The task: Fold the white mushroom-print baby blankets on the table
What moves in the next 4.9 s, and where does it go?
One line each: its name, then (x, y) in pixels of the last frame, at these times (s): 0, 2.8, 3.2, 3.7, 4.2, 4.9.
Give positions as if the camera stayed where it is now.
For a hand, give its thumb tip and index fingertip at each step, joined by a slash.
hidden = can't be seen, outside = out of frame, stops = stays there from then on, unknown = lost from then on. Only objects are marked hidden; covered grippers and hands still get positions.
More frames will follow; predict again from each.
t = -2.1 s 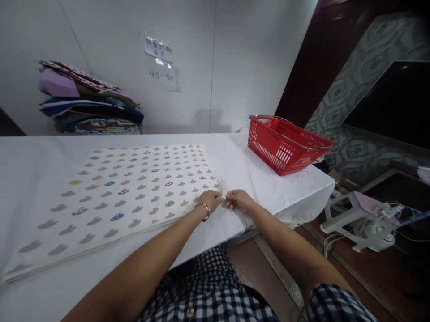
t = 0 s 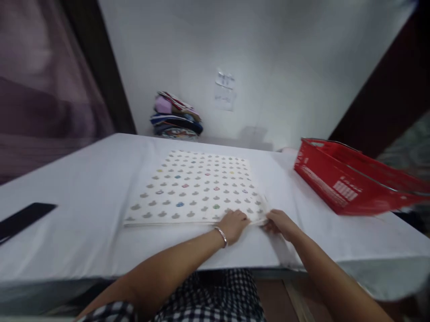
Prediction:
white mushroom-print baby blanket: (202, 184) (205, 192) stops
right hand: (265, 218)/(265, 218) (250, 174)/(248, 173) stops

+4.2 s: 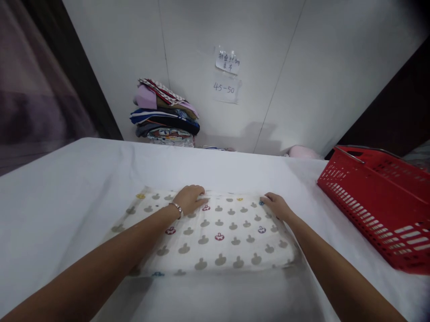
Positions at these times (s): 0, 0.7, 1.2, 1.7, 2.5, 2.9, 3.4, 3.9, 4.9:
white mushroom-print baby blanket: (204, 231) (203, 228) (203, 230) (196, 227) (196, 237) (197, 235) (186, 252) (191, 251) (192, 254)
left hand: (207, 200)/(204, 197) (211, 193)/(211, 194) (211, 192)/(211, 194) (223, 227)/(224, 212) (135, 226)/(127, 213) (120, 234)/(113, 232) (123, 247)/(123, 233) (176, 216)/(177, 207) (177, 207)/(176, 212)
right hand: (263, 198)/(263, 202) (264, 198)/(265, 202) (273, 209)/(273, 207) (285, 231)/(284, 219) (255, 243)/(252, 222) (236, 237)/(238, 219) (227, 231)/(226, 212) (219, 209)/(214, 203) (221, 201)/(220, 203)

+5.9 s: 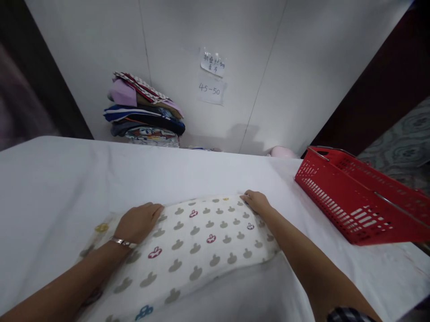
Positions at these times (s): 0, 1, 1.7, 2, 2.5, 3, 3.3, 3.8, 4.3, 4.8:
white mushroom-print baby blanket: (188, 246) (185, 247) (182, 249) (185, 248) (221, 246) (223, 247) (228, 247) (223, 249) (216, 253) (216, 248)
left hand: (161, 209)/(161, 214) (142, 209)/(137, 215) (98, 244)/(85, 242) (98, 260)/(81, 260) (150, 271)/(139, 265) (141, 271)/(129, 255) (143, 241)/(135, 244) (136, 250)/(136, 256) (132, 249)/(133, 231) (169, 249)/(157, 226)
right hand: (243, 196)/(245, 196) (246, 195)/(250, 198) (231, 258)/(225, 234) (265, 254)/(252, 236) (293, 228)/(280, 215) (219, 273)/(214, 247) (195, 257)/(194, 232) (168, 260)/(171, 234) (158, 266)/(162, 236) (193, 252)/(193, 223)

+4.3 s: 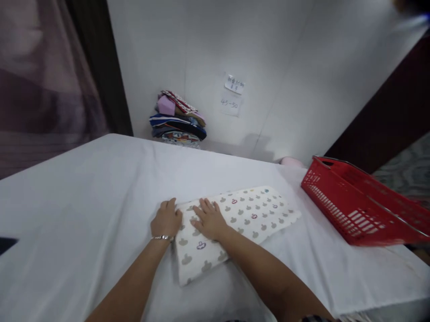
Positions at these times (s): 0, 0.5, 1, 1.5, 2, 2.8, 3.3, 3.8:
left hand: (178, 209)/(176, 200) (199, 216)/(190, 201) (201, 219)/(194, 202) (203, 232)/(197, 212) stops
right hand: (193, 223)/(195, 207) (216, 219)/(216, 202) (271, 213)/(272, 203) (281, 210)/(281, 203) (260, 193)/(263, 186) (245, 194)/(247, 186) (234, 209)/(235, 198) (231, 221)/(231, 210)

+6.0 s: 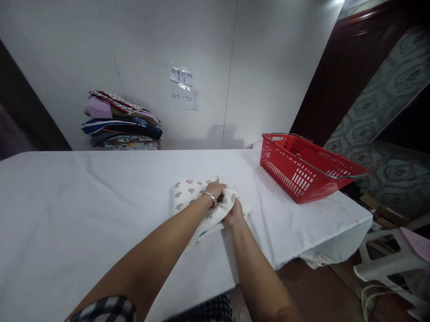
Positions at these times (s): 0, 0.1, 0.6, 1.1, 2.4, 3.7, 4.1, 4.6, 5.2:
white mushroom-print baby blanket: (205, 206) (204, 207) (209, 206) (211, 204) (188, 209) (184, 209) (186, 210) (188, 212) (190, 209)
left hand: (226, 188)/(224, 192) (229, 187)/(226, 192) (205, 201)/(205, 195) (201, 209)/(201, 203) (142, 208)/(143, 197) (177, 230)/(170, 233) (185, 236)/(178, 237) (170, 237)/(172, 237) (149, 202)/(151, 199)
right hand: (223, 188)/(212, 191) (234, 187)/(219, 191) (228, 197)/(228, 197) (235, 195)/(233, 194) (211, 239)/(210, 232) (217, 201)/(221, 202) (221, 201)/(222, 200) (185, 236)/(182, 222) (188, 262)/(181, 233)

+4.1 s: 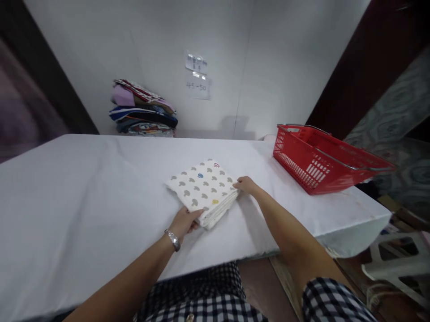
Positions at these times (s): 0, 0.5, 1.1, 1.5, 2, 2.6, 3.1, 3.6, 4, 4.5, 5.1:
white mushroom-print baby blanket: (204, 190) (206, 190) (207, 189) (203, 188) (203, 186) (201, 184) (202, 184) (202, 185) (200, 186) (187, 190) (187, 188)
left hand: (205, 209)/(198, 210) (191, 209)/(192, 210) (171, 180)/(172, 178) (169, 177)/(171, 175) (202, 185)/(203, 176) (217, 204)/(215, 194) (215, 210)/(216, 203) (213, 215)/(217, 205) (187, 214)/(201, 208) (190, 203)/(191, 194) (198, 195)/(199, 192)
right hand: (235, 185)/(236, 184) (204, 210)/(200, 199) (206, 232)/(201, 207) (202, 226)/(194, 206) (200, 226)/(194, 206) (235, 181)/(236, 185) (234, 185)/(237, 188) (235, 188)/(236, 190) (229, 196)/(230, 188) (228, 189)/(228, 184) (226, 178)/(221, 174)

